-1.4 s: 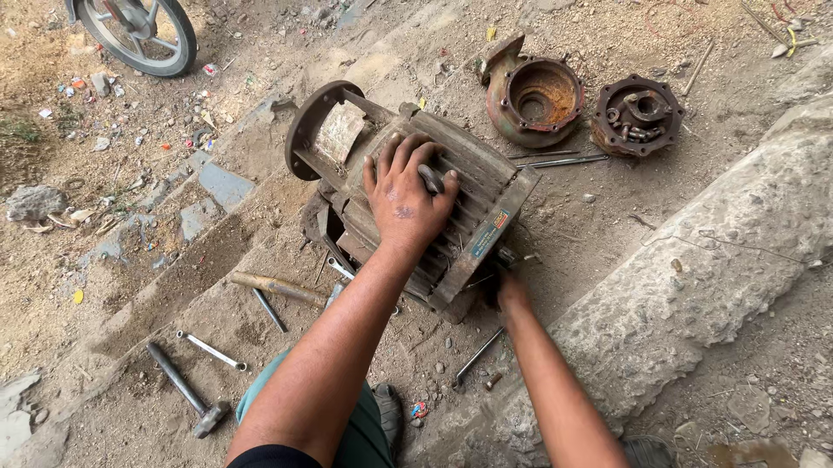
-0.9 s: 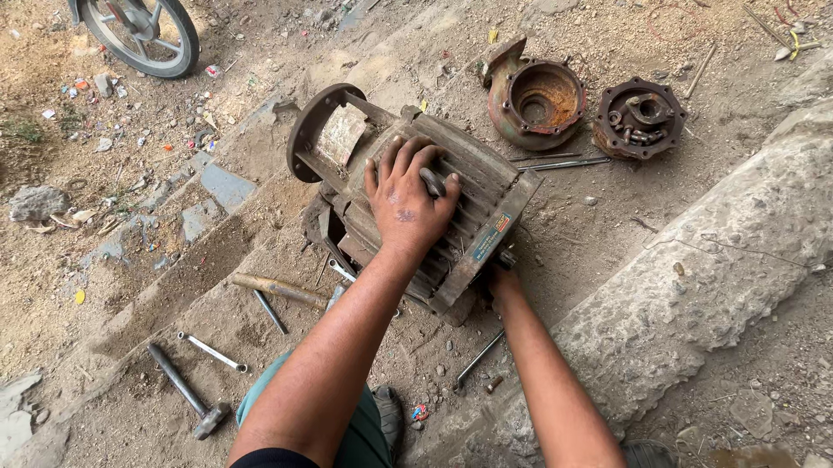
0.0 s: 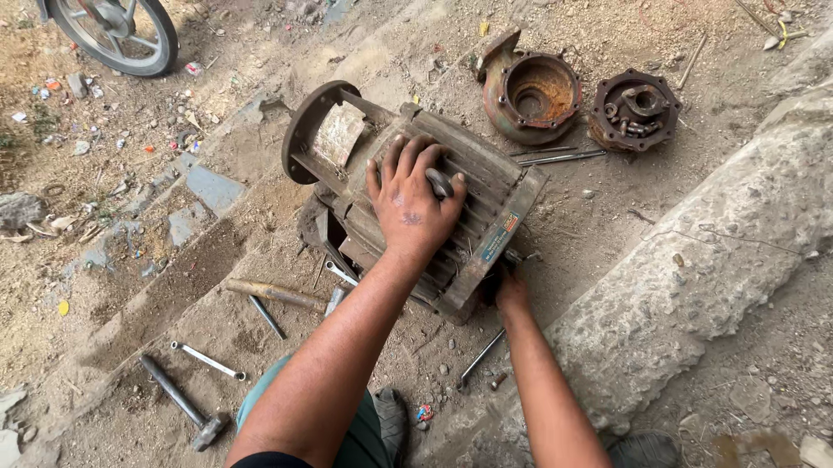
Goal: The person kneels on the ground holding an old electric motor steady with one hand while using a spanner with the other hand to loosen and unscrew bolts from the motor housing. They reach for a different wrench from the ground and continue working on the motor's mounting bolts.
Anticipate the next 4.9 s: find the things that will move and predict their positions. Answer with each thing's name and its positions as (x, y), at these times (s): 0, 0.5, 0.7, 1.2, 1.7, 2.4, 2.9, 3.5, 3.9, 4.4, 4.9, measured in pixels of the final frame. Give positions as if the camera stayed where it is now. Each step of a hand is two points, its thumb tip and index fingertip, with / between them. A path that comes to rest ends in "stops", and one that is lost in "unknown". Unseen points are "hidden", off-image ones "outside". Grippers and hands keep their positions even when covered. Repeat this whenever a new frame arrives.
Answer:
small thin steel spanner: (519, 261) (519, 266) (520, 268) (520, 273) (512, 268) (506, 313) (526, 259) (521, 262) (518, 265) (467, 323) (517, 280)
right hand: (502, 252)/(494, 254) (492, 252)/(485, 257) (492, 251)/(485, 251) (503, 260)/(494, 255) (488, 269)/(486, 249) (455, 326)/(458, 312) (513, 240)/(509, 228) (497, 261)/(491, 256) (495, 264)/(493, 250) (460, 351)/(456, 331) (535, 255)/(521, 257)

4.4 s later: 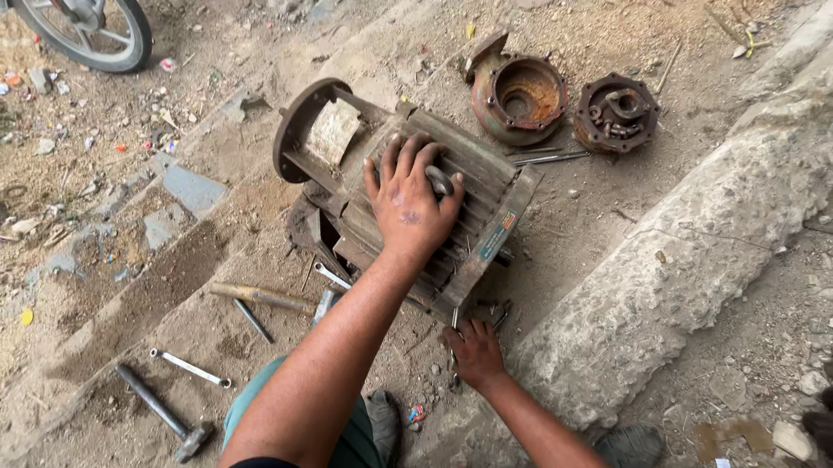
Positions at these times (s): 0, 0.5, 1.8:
small thin steel spanner: (456, 322) (505, 278) hidden
right hand: (449, 351)/(445, 331) (522, 254)/(508, 256) (487, 249)/(493, 238)

